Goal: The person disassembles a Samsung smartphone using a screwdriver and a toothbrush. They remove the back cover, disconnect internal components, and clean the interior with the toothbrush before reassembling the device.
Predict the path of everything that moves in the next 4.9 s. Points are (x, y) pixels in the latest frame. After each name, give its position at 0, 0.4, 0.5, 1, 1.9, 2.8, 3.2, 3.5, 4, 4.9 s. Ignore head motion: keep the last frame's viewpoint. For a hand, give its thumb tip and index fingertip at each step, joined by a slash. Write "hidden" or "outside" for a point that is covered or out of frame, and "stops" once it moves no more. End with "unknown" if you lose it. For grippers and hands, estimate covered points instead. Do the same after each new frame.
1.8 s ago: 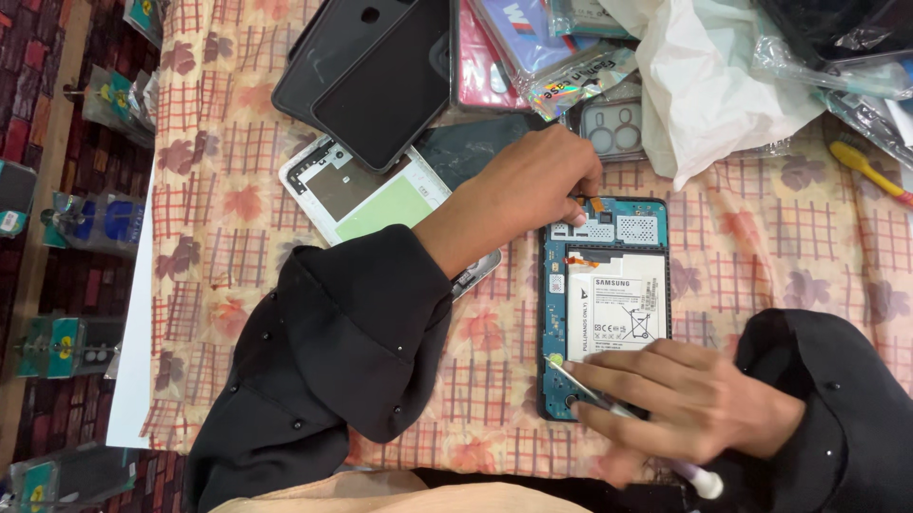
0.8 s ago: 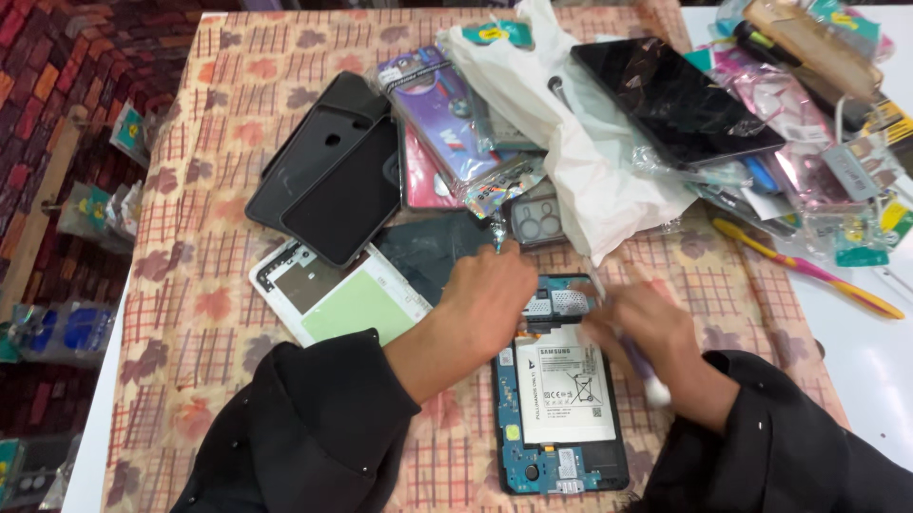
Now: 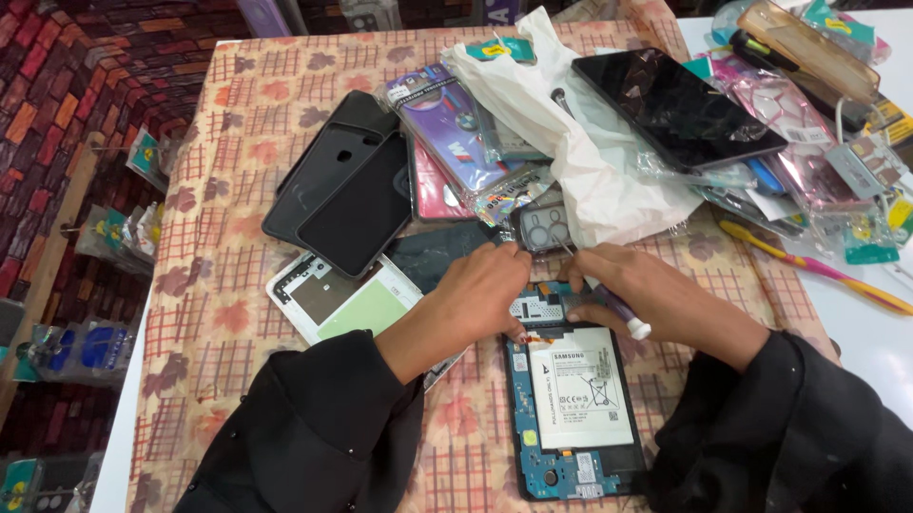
purple-handled screwdriver: (611, 299) (611, 300) (604, 303) (608, 304) (785, 224) (895, 295) (796, 313) (711, 328) (683, 328) (778, 309)
yellow and pink toothbrush: (813, 265) (813, 265) (813, 265) (813, 265) (813, 265) (813, 265) (807, 261) (627, 304) (586, 304) (676, 292)
blue circuit board: (522, 385) (520, 378) (518, 377) (518, 381) (710, 328) (712, 370) stops
left hand: (517, 341)/(516, 278) (518, 339)/(515, 271) (513, 332)/(510, 269) (516, 343)/(506, 266) (541, 297)/(536, 277) (540, 278)/(531, 269) (534, 276)/(525, 266) (522, 273)/(533, 262) (509, 267)/(528, 262) (518, 265)/(528, 261)
right hand: (574, 318)/(579, 287) (566, 307)/(582, 284) (568, 298)/(583, 281) (567, 299)/(582, 282) (729, 236)/(742, 230) (813, 289)/(817, 265) (811, 278)/(807, 257) (691, 327)/(649, 291) (662, 316)/(631, 301) (741, 298)/(723, 287)

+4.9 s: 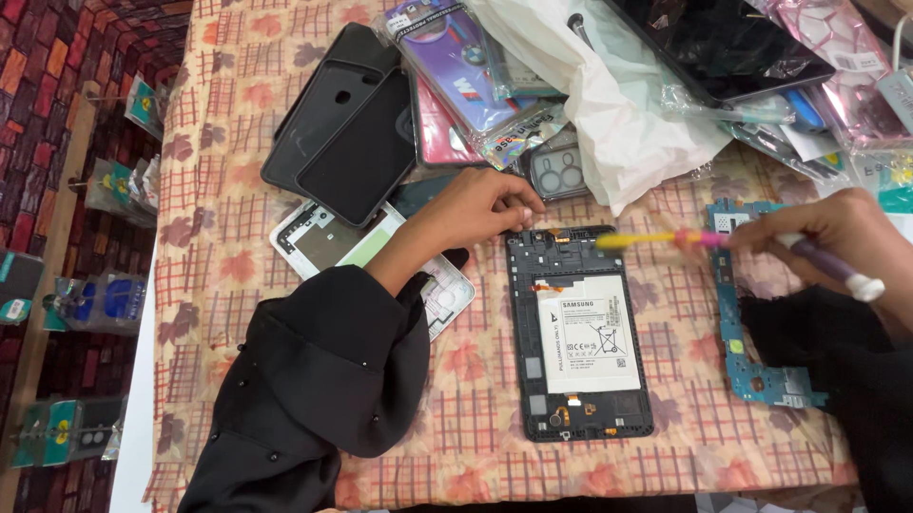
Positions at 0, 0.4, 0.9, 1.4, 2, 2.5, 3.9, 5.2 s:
purple-handled screwdriver: (813, 256) (832, 277) (716, 344) (737, 343) (811, 354) (882, 274) (830, 285) (866, 510)
yellow and pink toothbrush: (699, 238) (698, 263) (607, 339) (622, 326) (680, 381) (734, 286) (763, 208) (763, 208)
blue circuit board: (728, 306) (728, 306) (728, 306) (728, 306) (728, 306) (728, 306) (753, 292) (835, 372)
left hand: (526, 212)/(537, 207) (526, 250)/(543, 219) (523, 255)/(538, 226) (526, 256)/(540, 227) (524, 254)/(537, 225) (526, 251)/(544, 221) (537, 216)/(542, 205) (436, 78)/(414, 74)
right hand: (772, 245)/(752, 233) (749, 266)/(734, 256) (677, 344)/(633, 319) (679, 349)/(633, 333) (731, 356)/(712, 357) (792, 278)/(781, 271) (771, 294)/(777, 285) (862, 403)/(891, 430)

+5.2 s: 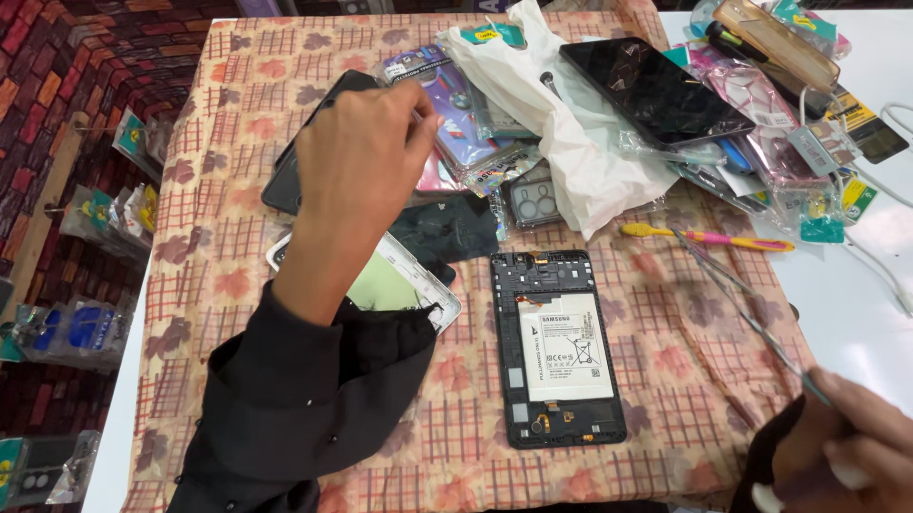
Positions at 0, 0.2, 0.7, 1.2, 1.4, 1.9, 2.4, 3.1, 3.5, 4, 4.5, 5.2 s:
purple-handled screwdriver: (806, 484) (743, 484) (603, 482) (591, 475) (591, 478) (593, 470) (574, 476) (569, 467) (615, 390) (572, 317) (572, 309) (560, 315)
blue circuit board: (763, 335) (655, 376) (520, 354) (515, 350) (513, 354) (513, 344) stops
left hand: (438, 115)/(420, 112) (466, 143)/(439, 134) (459, 142)/(435, 128) (541, 283)/(514, 236) (541, 289)/(521, 252) (535, 260)/(532, 251) (530, 266)/(526, 254) (536, 254)/(524, 240) (533, 256)/(525, 239) (536, 268)/(519, 250) (512, 292)/(529, 251) (501, 299)/(528, 256)
right hand: (794, 393)/(817, 413) (708, 459)/(709, 456) (571, 458)/(575, 468) (555, 464)/(572, 457) (559, 462)/(564, 453) (557, 463)/(580, 458) (551, 470)/(563, 456) (533, 455)/(559, 460) (574, 377)/(586, 368) (535, 316)/(547, 306) (529, 313)/(540, 304) (523, 315)/(540, 307)

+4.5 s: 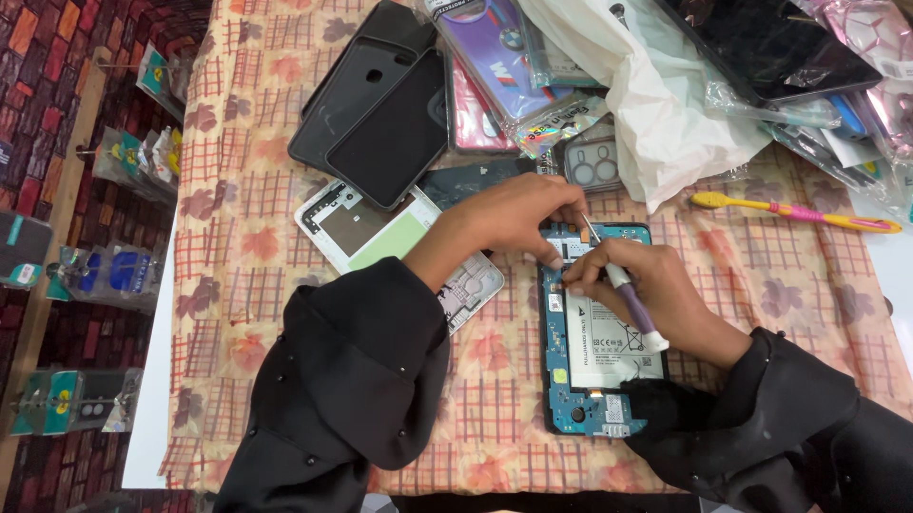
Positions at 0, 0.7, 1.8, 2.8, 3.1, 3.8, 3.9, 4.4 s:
purple-handled screwdriver: (626, 289) (611, 295) (625, 299) (616, 294) (613, 316) (619, 432) (641, 458) (864, 430)
left hand: (556, 265)/(579, 219) (543, 271)/(576, 224) (545, 272)/(576, 222) (545, 273)/(579, 225) (551, 281)/(588, 221) (566, 289)/(580, 222) (565, 288)/(578, 222) (548, 287)/(585, 219)
right hand: (575, 291)/(589, 281) (568, 291)/(589, 284) (577, 296)/(600, 289) (574, 292)/(601, 286) (589, 308)/(597, 297) (617, 490)/(625, 462) (630, 506)/(634, 475) (706, 403)/(688, 364)

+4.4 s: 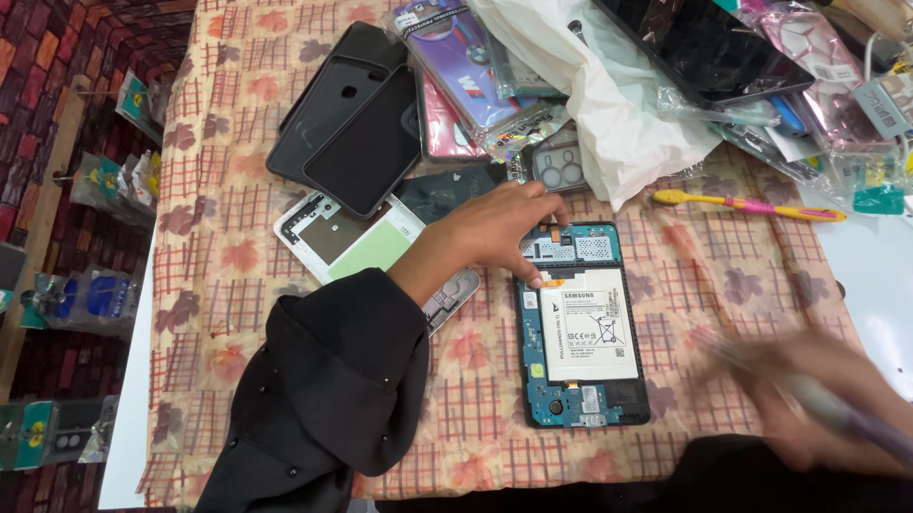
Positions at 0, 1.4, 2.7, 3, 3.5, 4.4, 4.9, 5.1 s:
purple-handled screwdriver: (820, 402) (592, 304) (569, 287) (607, 338) (634, 465) (624, 397) (616, 397) (620, 403)
left hand: (529, 289)/(561, 223) (517, 289)/(566, 223) (512, 288)/(556, 225) (513, 289)/(561, 224) (526, 305)/(566, 226) (584, 481)/(569, 433) (586, 474)/(569, 436) (584, 464)/(566, 430)
right hand: (679, 387)/(661, 352) (556, 297)/(577, 287) (538, 290)/(559, 280) (570, 330)/(596, 319) (598, 444)/(634, 444) (614, 392)/(593, 376) (608, 398)/(598, 385) (602, 398)/(601, 383)

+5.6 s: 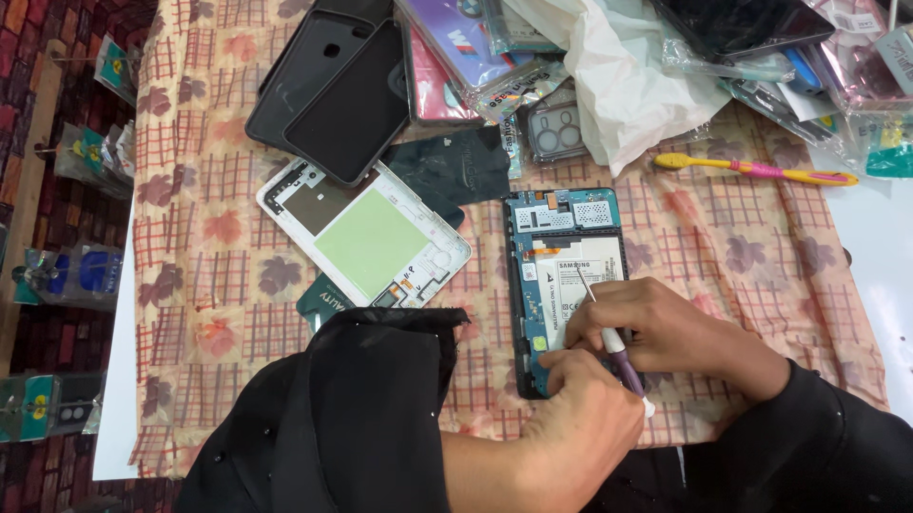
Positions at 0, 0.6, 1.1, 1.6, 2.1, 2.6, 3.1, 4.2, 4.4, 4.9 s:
purple-handled screwdriver: (616, 349) (615, 348) (607, 356) (596, 358) (594, 377) (601, 373) (629, 394) (672, 217) (672, 217) hidden
blue circuit board: (534, 298) (524, 260) (523, 269) (518, 267) (521, 267) (515, 243) (511, 239) (517, 294) (518, 294) (517, 286)
left hand: (583, 412)/(565, 390) (525, 355)/(531, 345) (523, 363)/(525, 357) (522, 369)/(520, 358) (526, 371)/(521, 363) (552, 362)/(536, 324) (554, 355)/(536, 321) (546, 212)/(535, 206) (541, 203)/(526, 198) (531, 199)/(526, 208)
right hand: (596, 365)/(600, 343) (594, 359)/(601, 343) (598, 367)/(597, 353) (588, 371)/(600, 363) (589, 390)/(594, 375) (586, 404)/(592, 368) (593, 404)/(637, 381) (660, 200)/(649, 184) (594, 199)/(584, 186) (581, 193)/(568, 178)

